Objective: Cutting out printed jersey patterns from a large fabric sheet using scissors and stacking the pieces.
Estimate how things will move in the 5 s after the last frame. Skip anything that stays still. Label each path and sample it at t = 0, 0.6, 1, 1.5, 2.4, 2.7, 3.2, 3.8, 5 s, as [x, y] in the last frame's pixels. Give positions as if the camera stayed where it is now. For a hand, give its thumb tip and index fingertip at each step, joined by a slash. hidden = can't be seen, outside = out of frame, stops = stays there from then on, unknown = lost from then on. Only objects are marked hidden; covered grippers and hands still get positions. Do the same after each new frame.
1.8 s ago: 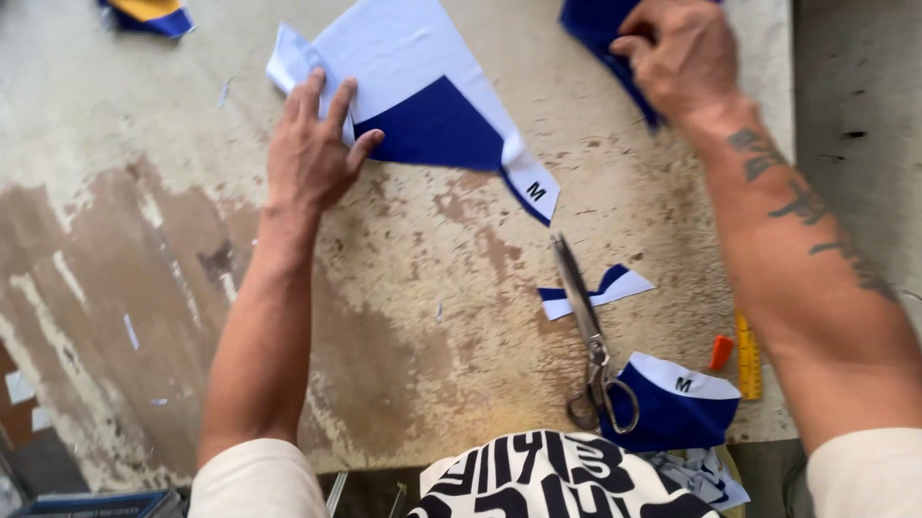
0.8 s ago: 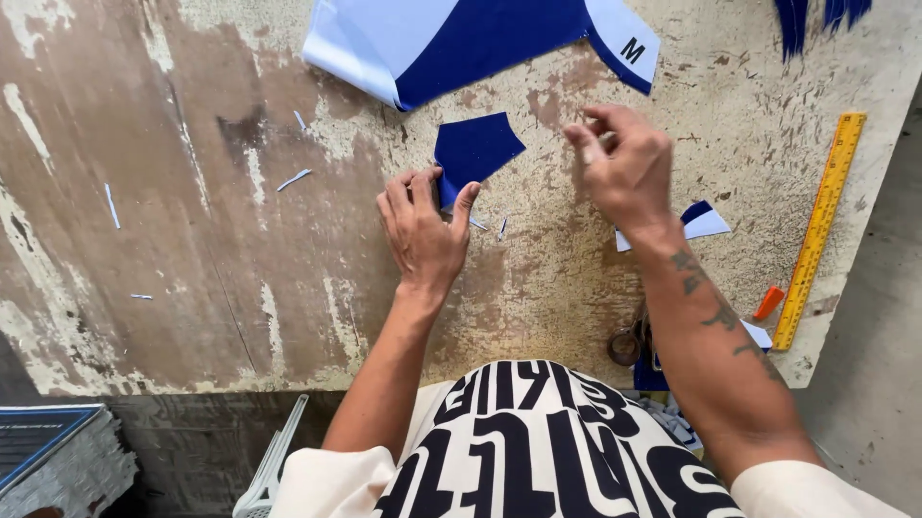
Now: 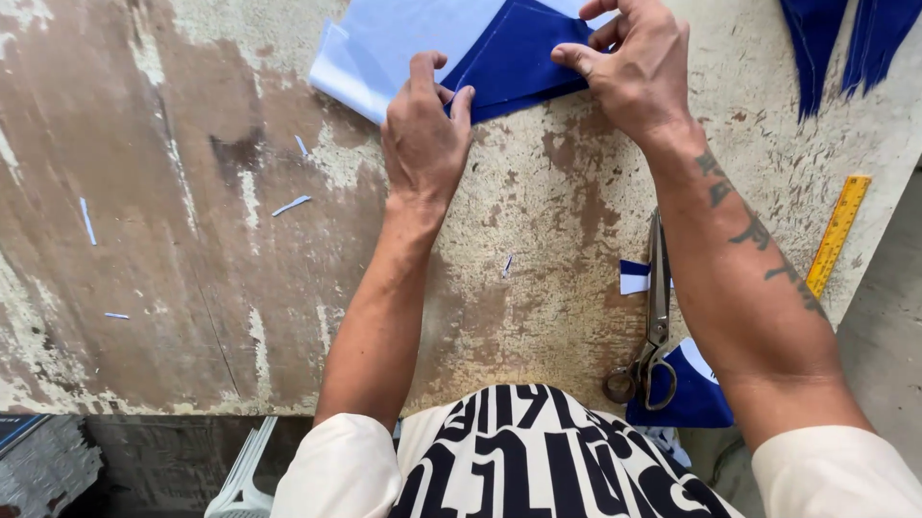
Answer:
large metal scissors: [655, 319] [655, 319] [655, 319] [665, 308] [705, 260] [672, 223] [661, 200] [616, 203] [687, 373]
pale blue and navy fabric sheet: [411, 36] [418, 47] [405, 55] [435, 56] [443, 59] [441, 55] [444, 50] [446, 32] [517, 183]
navy fabric pattern template: [516, 60] [510, 64] [508, 68] [550, 54] [549, 49] [543, 46] [547, 42] [544, 41] [518, 242]
left hand: [471, 93]/[444, 64] [409, 100]/[402, 67] [406, 137]/[447, 109] [556, 119]/[550, 78] [575, 118]/[565, 83] [577, 114]/[566, 80] [576, 108]/[568, 78] [567, 105]/[569, 78] [526, 290]/[526, 268]
right hand: [548, 47]/[580, 20] [547, 53]/[590, 67] [558, 45]/[594, 79] [632, 329]/[668, 310] [726, 332]/[685, 252] [656, 296]/[665, 224] [646, 273]/[656, 208] [604, 258]/[618, 218] [658, 431]/[691, 366]

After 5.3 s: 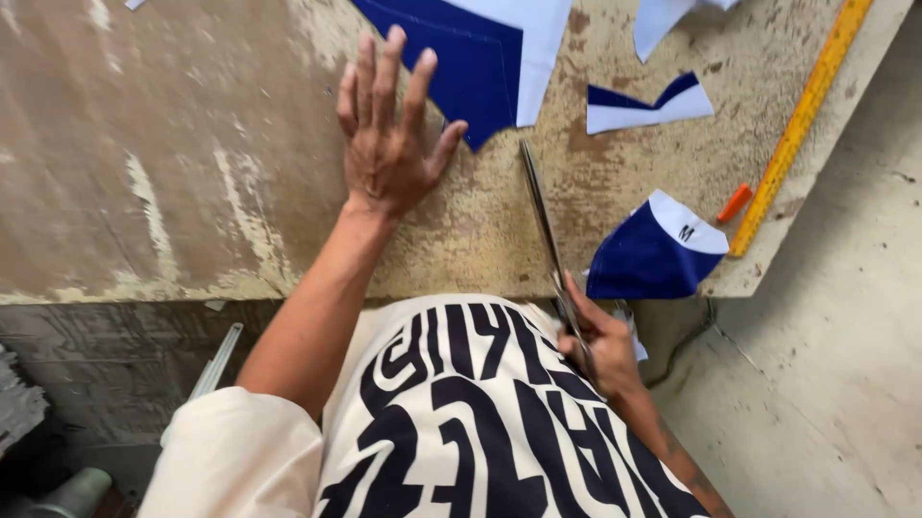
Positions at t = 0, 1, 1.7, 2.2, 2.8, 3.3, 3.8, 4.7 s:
large metal scissors: [556, 273] [529, 188] [660, 60] [641, 64] [574, 63] [537, 74] [490, 51] [706, 123]
pale blue and navy fabric sheet: [526, 29] [535, 43] outside outside outside outside outside outside
navy fabric pattern template: [461, 72] [468, 73] [455, 68] [456, 67] [456, 64] [452, 70] [452, 76] [683, 82]
left hand: [465, 120]/[426, 56] [472, 111]/[429, 43] [466, 106]/[416, 55] [465, 102]/[416, 51] [467, 105]/[418, 53] [464, 104]/[414, 49] [462, 109]/[410, 50] [656, 66]/[644, 62]
right hand: [553, 338]/[570, 278] [501, 254]/[543, 192] [718, 117]/[667, 59] [688, 125]/[648, 54] [609, 142]/[581, 51] [554, 157]/[539, 54] [506, 128]/[498, 37] [669, 166]/[746, 49]

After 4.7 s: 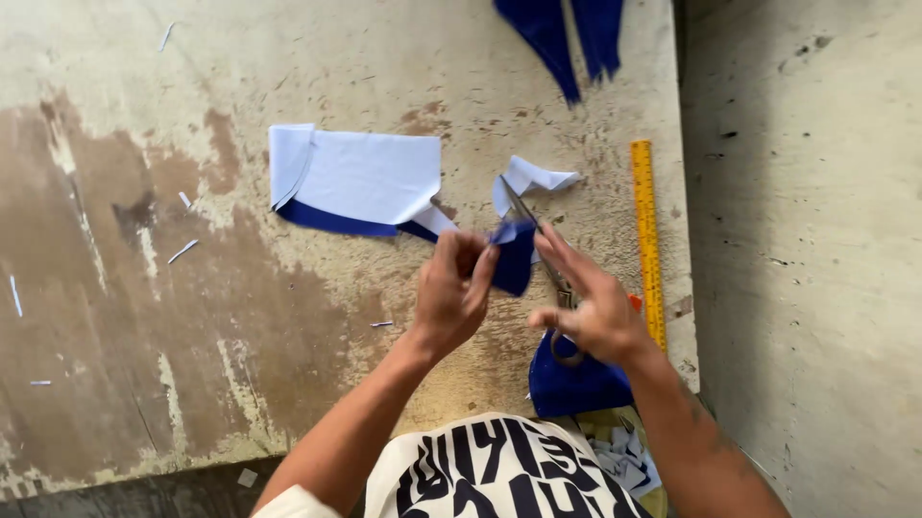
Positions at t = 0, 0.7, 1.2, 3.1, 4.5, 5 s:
large metal scissors: [553, 273] [561, 272] [595, 284] hidden [549, 287] [549, 287]
pale blue and navy fabric sheet: [357, 180] [357, 180] [463, 175] hidden hidden hidden
navy fabric pattern template: [511, 256] outside hidden hidden hidden hidden
pale blue fabric offcut: [530, 177] [530, 177] [557, 181] hidden hidden hidden
blue jersey panel number 19: hidden hidden hidden outside [65, 266] outside
left hand: [492, 250]/[484, 249] [484, 3]/outside [529, 173]/[525, 127] outside outside outside
right hand: [522, 312]/[543, 231] [575, 55]/[601, 47] [586, 297]/[599, 272] [95, 244]/[116, 184] unknown

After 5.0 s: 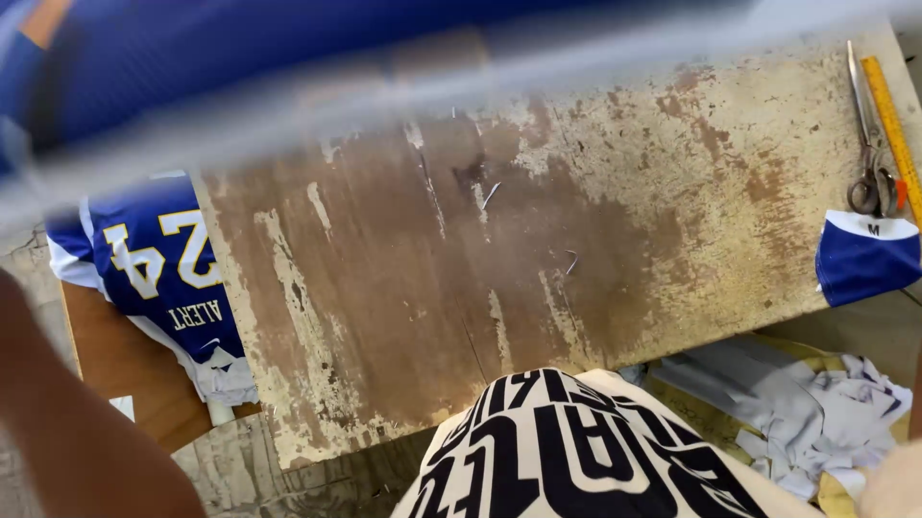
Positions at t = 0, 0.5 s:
blue jersey panel number 19: [331, 58] [448, 158]
left hand: [14, 304]/[37, 306] [288, 319]/[240, 300]

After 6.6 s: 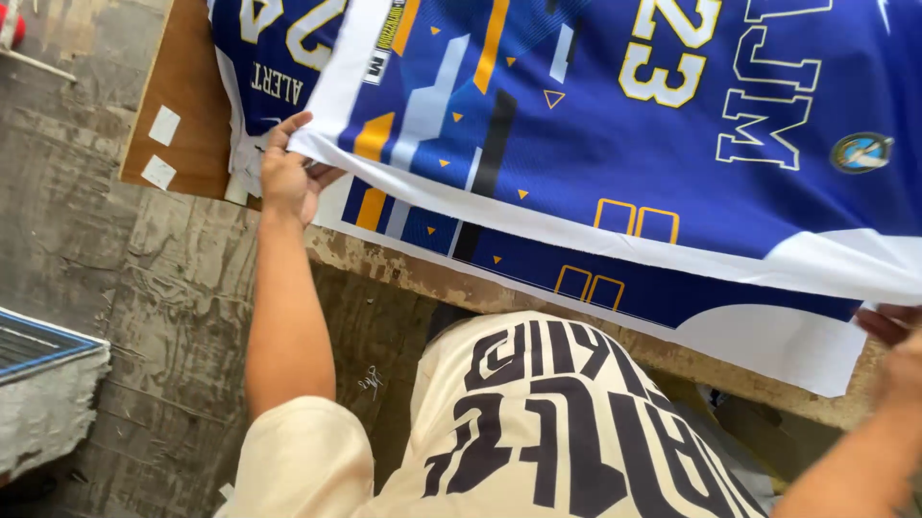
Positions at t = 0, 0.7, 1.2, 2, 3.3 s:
blue jersey panel number 23: [648, 94] [615, 133] [597, 147] [605, 169] [583, 173]
left hand: [304, 141]/[306, 121] [333, 174]/[302, 154] [332, 209]/[304, 196] [323, 229]/[310, 203] [295, 217]/[283, 200]
right hand: [919, 298]/[894, 280] [902, 304]/outside [888, 330]/outside [850, 364]/[897, 358] [798, 381]/[826, 390]

